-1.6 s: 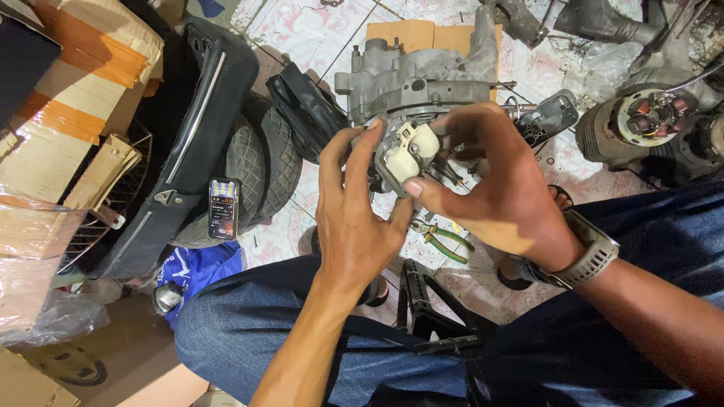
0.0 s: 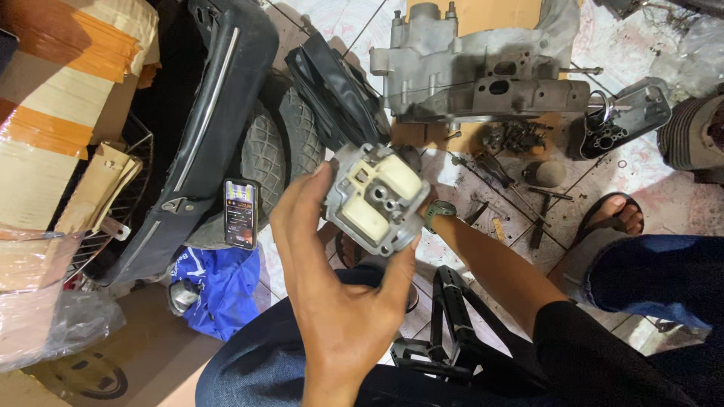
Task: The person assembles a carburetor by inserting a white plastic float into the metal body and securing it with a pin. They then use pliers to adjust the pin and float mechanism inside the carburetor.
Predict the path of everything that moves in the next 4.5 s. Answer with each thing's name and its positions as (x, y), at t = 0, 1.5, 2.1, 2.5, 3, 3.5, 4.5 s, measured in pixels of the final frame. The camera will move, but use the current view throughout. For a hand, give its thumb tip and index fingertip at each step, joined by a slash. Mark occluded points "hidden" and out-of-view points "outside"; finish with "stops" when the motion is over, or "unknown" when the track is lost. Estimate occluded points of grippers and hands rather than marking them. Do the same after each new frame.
metal carburetor body with white float: (377, 199) (412, 184) (409, 188) (357, 187) (332, 184) (397, 191) (366, 195)
left hand: (408, 236)/(323, 169) (425, 228)/(365, 157) (424, 226)/(362, 159) (395, 224)/(303, 160) (378, 219)/(276, 163) (425, 233)/(351, 163) (402, 225)/(317, 159)
right hand: (424, 182)/(410, 169) (420, 217)/(415, 201) (392, 190)/(392, 181) (408, 192)/(403, 183) (407, 195)/(403, 189) (439, 181)/(414, 166) (421, 176)/(421, 179)

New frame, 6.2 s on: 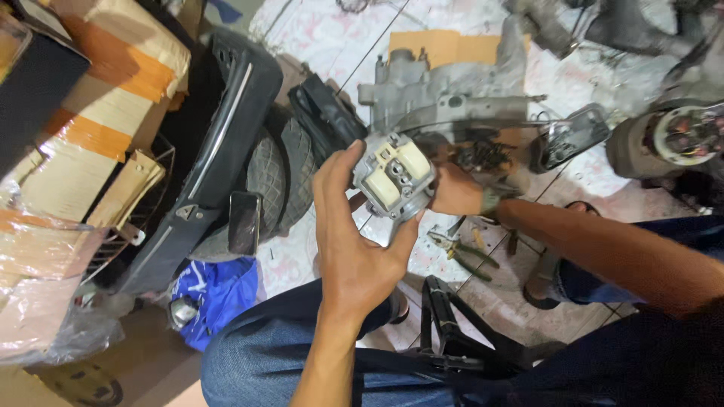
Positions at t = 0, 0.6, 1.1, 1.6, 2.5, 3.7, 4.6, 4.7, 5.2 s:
metal carburetor body with white float: (395, 176) (465, 208) (474, 210) (470, 207) stops
small brass pin (jet): hidden (544, 183) (505, 206) (498, 205) stops
left hand: (409, 211)/(356, 146) (461, 246)/(429, 171) (470, 247)/(442, 173) (461, 246)/(437, 171) (463, 243)/(445, 173) (472, 234)/(446, 170) (461, 236)/(444, 171) stops
right hand: (413, 191)/(408, 186) (561, 180)/(567, 158) (526, 211)/(523, 203) (524, 204)/(507, 201) (505, 219)/(511, 201) (505, 209)/(502, 194) (503, 208)/(503, 189) (497, 213)/(507, 193) (507, 205)/(505, 191)

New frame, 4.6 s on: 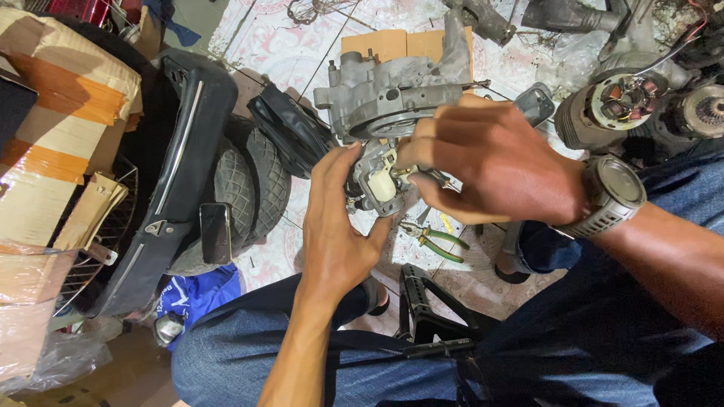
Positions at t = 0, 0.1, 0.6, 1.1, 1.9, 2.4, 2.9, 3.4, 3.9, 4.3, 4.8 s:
metal carburetor body with white float: (385, 179) (385, 178) (387, 177) (380, 171) (306, 145) (326, 149) (343, 156) (355, 155) (365, 161) (383, 168) (400, 185)
green and yellow pliers: (431, 237) (431, 237) (431, 237) (431, 237) (423, 231) (418, 200) (474, 83) (490, 57) (540, 20) (513, 104) (547, 98)
small brass pin (jet): (400, 172) (401, 171) (403, 170) (395, 168) (317, 128) (333, 130) (343, 142) (355, 142) (365, 150) (382, 159) (401, 178)
left hand: (388, 207)/(358, 148) (387, 209)/(358, 149) (392, 207)/(362, 148) (382, 208)/(350, 143) (326, 178)/(262, 121) (345, 185)/(281, 120) (366, 191)/(308, 127) (379, 189)/(326, 131) (387, 195)/(337, 135) (400, 208)/(350, 132) (408, 225)/(372, 142)
right hand: (410, 174)/(406, 157) (404, 179)/(412, 161) (411, 171)/(408, 158) (408, 164)/(417, 157) (433, 247)/(431, 221) (426, 210)/(421, 199) (506, 123)/(500, 98) (512, 103)/(545, 36) (535, 36)/outside (513, 66)/(492, 28) (544, 68)/(542, 11)

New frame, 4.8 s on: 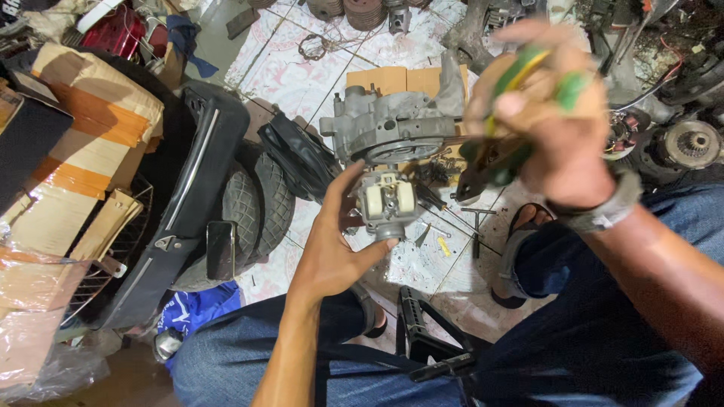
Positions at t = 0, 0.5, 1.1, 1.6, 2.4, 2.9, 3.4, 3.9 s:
metal carburetor body with white float: (388, 203) (433, 241) (436, 243) (437, 238) (456, 219) (455, 223) (453, 225) (456, 219)
green and yellow pliers: (506, 130) (543, 136) (529, 144) (526, 148) (535, 158) (529, 165) stops
small brass pin (jet): (389, 197) (438, 233) (441, 234) (442, 227) hidden hidden hidden hidden
left hand: (394, 240)/(364, 164) (426, 280)/(417, 194) (433, 283)/(421, 196) (437, 277)/(420, 196) (452, 247)/(422, 230) (461, 256)/(429, 187) (472, 265)/(426, 197) (471, 263)/(420, 195)
right hand: (499, 106)/(497, 61) (606, 91)/(590, 30) (567, 120)/(570, 62) (556, 123)/(572, 74) (551, 140)/(593, 94) (539, 148)/(580, 108) (535, 157)/(574, 116) (534, 155)/(580, 116)

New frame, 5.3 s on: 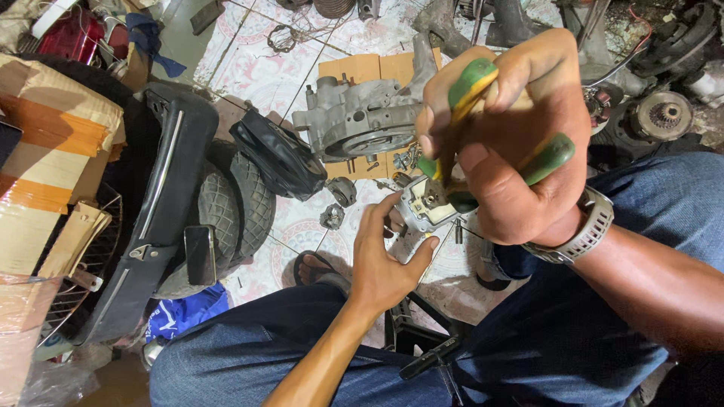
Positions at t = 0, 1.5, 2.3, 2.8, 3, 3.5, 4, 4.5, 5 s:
left hand: (432, 241)/(399, 193) (428, 240)/(407, 230) (432, 241)/(393, 195) (444, 243)/(398, 199) (449, 249)/(395, 181) (443, 248)/(401, 196) (417, 229)/(399, 202) (415, 231)/(403, 222) (384, 219)/(386, 208)
right hand: (467, 142)/(505, 97) (476, 133)/(510, 93) (469, 136)/(504, 96) (462, 141)/(498, 100) (456, 144)/(493, 104) (455, 145)/(490, 106) (467, 134)/(501, 94) (466, 135)/(504, 93) (461, 143)/(495, 105)

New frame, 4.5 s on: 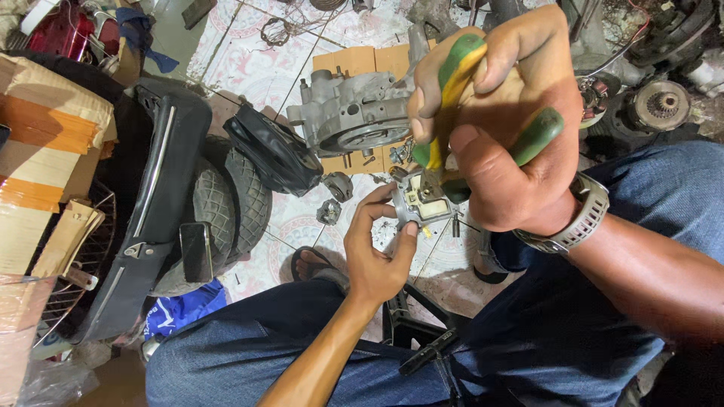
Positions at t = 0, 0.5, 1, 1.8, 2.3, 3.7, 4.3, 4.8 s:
green and yellow pliers: (457, 138) (451, 150) (459, 145) (470, 136) (477, 126) (465, 136) (463, 137) (462, 141)
left hand: (409, 225)/(397, 216) (378, 214)/(381, 202) (403, 222)/(415, 206) (398, 218)/(407, 201) (408, 228)/(410, 197) (427, 233)/(413, 210) (428, 229)/(416, 199) (423, 228)/(415, 204)
right hand: (455, 124)/(494, 79) (451, 133)/(485, 92) (463, 132)/(501, 85) (478, 117)/(513, 71) (478, 105)/(522, 57) (470, 122)/(501, 74) (469, 127)/(500, 76) (453, 113)/(430, 27)

